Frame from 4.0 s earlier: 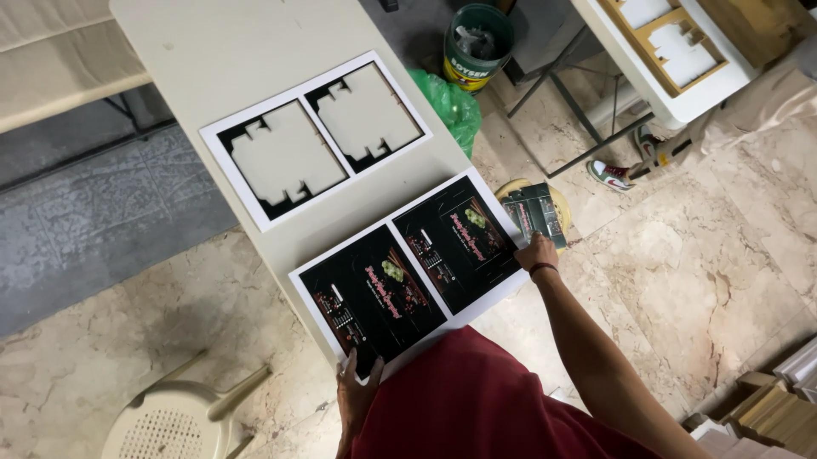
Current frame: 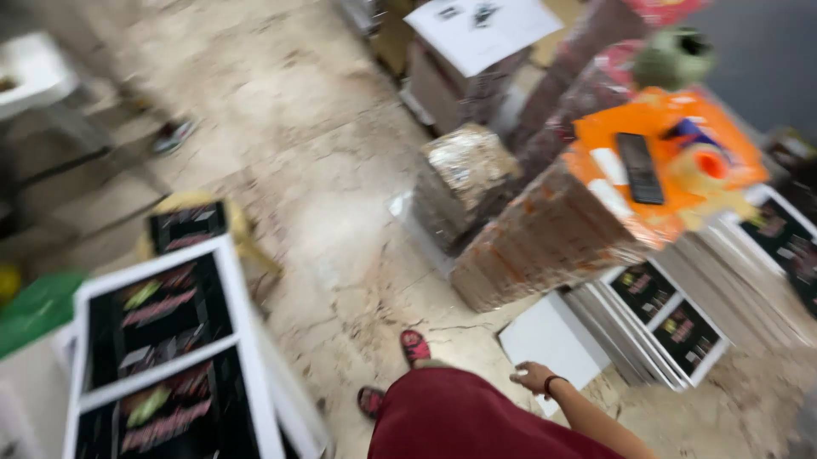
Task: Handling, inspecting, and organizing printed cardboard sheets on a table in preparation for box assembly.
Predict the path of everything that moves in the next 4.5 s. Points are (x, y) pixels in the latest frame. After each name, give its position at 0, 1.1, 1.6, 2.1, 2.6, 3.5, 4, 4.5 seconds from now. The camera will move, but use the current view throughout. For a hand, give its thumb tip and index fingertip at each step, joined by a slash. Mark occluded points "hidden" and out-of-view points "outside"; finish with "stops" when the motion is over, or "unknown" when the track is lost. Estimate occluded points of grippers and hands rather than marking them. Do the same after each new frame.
bunch of black printed cardboard sheets: (163, 363) (202, 403) (219, 389) (227, 387) (207, 384) (209, 391) (211, 382) (197, 388)
left hand: (238, 416)/(241, 423) outside outside (198, 291)/(157, 338) (205, 286)/(154, 335) (226, 302)/(169, 312) (222, 299)/(162, 314) (224, 304)/(161, 314)
right hand: (509, 375)/(516, 366) (223, 262)/(229, 259) (224, 269)/(229, 277) (220, 263)/(228, 268) (205, 276)/(231, 266) (204, 294)/(222, 273) (200, 272)/(207, 274) (192, 283)/(213, 279)

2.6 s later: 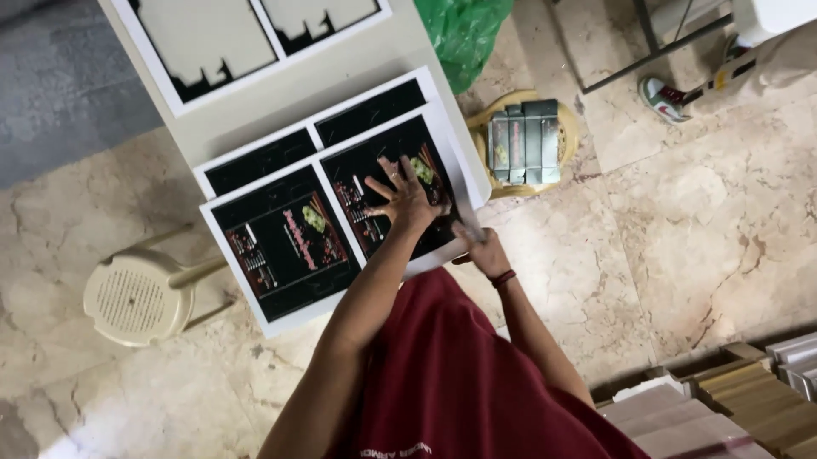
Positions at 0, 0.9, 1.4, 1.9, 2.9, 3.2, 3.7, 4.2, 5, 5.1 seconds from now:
bunch of black printed cardboard sheets: (342, 219) (336, 218) (345, 219) (340, 211) (340, 212) (343, 220) (349, 220) (358, 228) stops
left hand: (444, 214)/(403, 164) (423, 232)/(426, 174) (426, 230)/(424, 169) (421, 229)/(424, 169) (412, 216)/(424, 162) (426, 228)/(423, 167) (386, 244)/(400, 196) (381, 258)/(416, 204) (411, 252)/(423, 200) (416, 259)/(429, 204)
right hand: (451, 228)/(459, 248) (431, 227)/(452, 237) (457, 221)/(455, 221) (443, 221)/(444, 240) (435, 223)/(458, 221) (452, 205)/(466, 211) (397, 251)/(399, 253) (378, 280)/(382, 276) (427, 263)/(416, 283) (449, 253)/(437, 267)

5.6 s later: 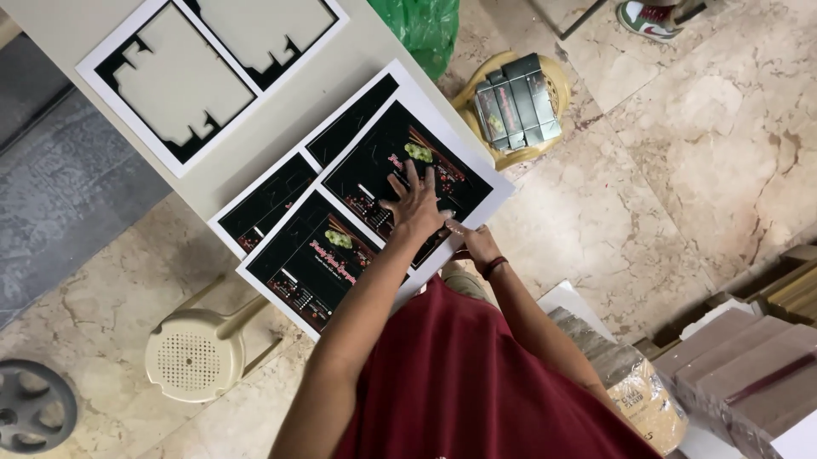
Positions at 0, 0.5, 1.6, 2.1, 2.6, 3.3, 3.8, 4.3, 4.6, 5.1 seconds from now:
bunch of black printed cardboard sheets: (370, 229) (368, 224) (370, 221) (369, 225) (373, 219) (377, 216) (371, 210) (379, 219) (377, 212) (377, 210)
left hand: (448, 216)/(430, 169) (454, 209)/(432, 156) (439, 207)/(431, 156) (440, 206)/(431, 157) (426, 197)/(425, 165) (288, 220)/(289, 210) (280, 212)/(274, 191) (396, 260)/(344, 218) stops
right hand: (446, 224)/(449, 228) (450, 212)/(441, 221) (449, 222)/(453, 229) (440, 217)/(452, 223) (444, 212)/(455, 210) (420, 269)/(425, 258) (407, 253)/(403, 253) (408, 257)/(416, 249) (408, 254)/(418, 250) (417, 252)/(422, 252)

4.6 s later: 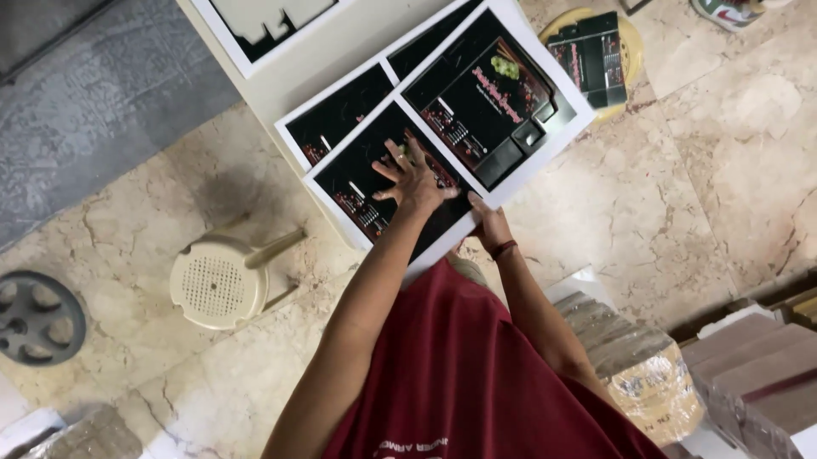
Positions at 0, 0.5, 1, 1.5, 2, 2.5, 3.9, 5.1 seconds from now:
left hand: (455, 198)/(409, 148) (452, 195)/(412, 143) (444, 188)/(407, 138) (437, 195)/(409, 143) (402, 249)/(418, 198) (415, 239)/(432, 190) (443, 208)/(440, 157) (446, 209)/(442, 157)
right hand: (466, 199)/(472, 200) (471, 201)/(473, 204) (445, 200)/(449, 185) (460, 210)/(460, 220) (430, 264)/(433, 270) (426, 262)/(420, 268) (458, 209)/(473, 218) (451, 213)/(445, 225)

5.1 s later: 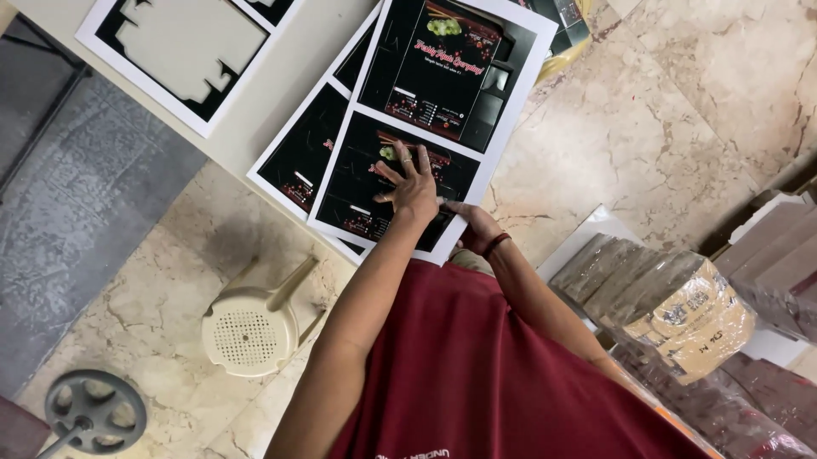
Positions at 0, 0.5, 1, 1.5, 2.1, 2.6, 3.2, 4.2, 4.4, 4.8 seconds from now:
bunch of black printed cardboard sheets: (419, 133) (421, 132) (419, 132) (419, 127) (416, 130) (418, 127) (421, 132) (421, 123) (426, 131) (453, 154)
left hand: (440, 198)/(420, 148) (439, 198)/(421, 146) (438, 197)/(420, 146) (435, 200)/(421, 146) (428, 207)/(450, 171) (428, 203)/(440, 170) (431, 208)/(445, 171) (419, 206)/(439, 176) (386, 148)/(386, 113) (407, 100)/(380, 96)
right hand: (446, 201)/(444, 213) (447, 195)/(443, 210) (439, 197)/(443, 220) (440, 207)/(444, 218) (439, 193)/(452, 207) (436, 193)/(453, 210) (455, 200)/(458, 211) (449, 198)/(455, 199) (468, 188)/(465, 202) (506, 161)/(500, 162)

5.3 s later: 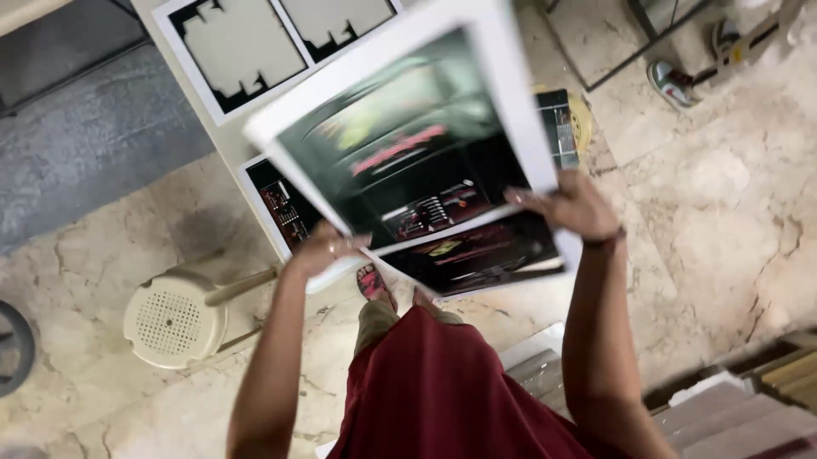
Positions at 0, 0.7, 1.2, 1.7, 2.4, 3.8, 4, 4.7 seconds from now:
bunch of black printed cardboard sheets: (428, 210) (383, 201) (380, 192) (383, 192) (385, 199) (387, 205) (384, 194) (389, 199)
left hand: (366, 245)/(367, 224) (395, 257)/(420, 270) (482, 175)/(443, 146) (472, 180)/(436, 136) (450, 231)/(475, 177) (439, 213)/(469, 186) (435, 210)/(463, 182) (429, 201)/(452, 182)
right hand: (500, 205)/(518, 204) (514, 175)/(523, 184) (482, 178)/(497, 188) (477, 201)/(506, 212) (451, 227)/(456, 245) (447, 212)/(453, 238) (439, 212)/(453, 231) (450, 213)/(453, 226)

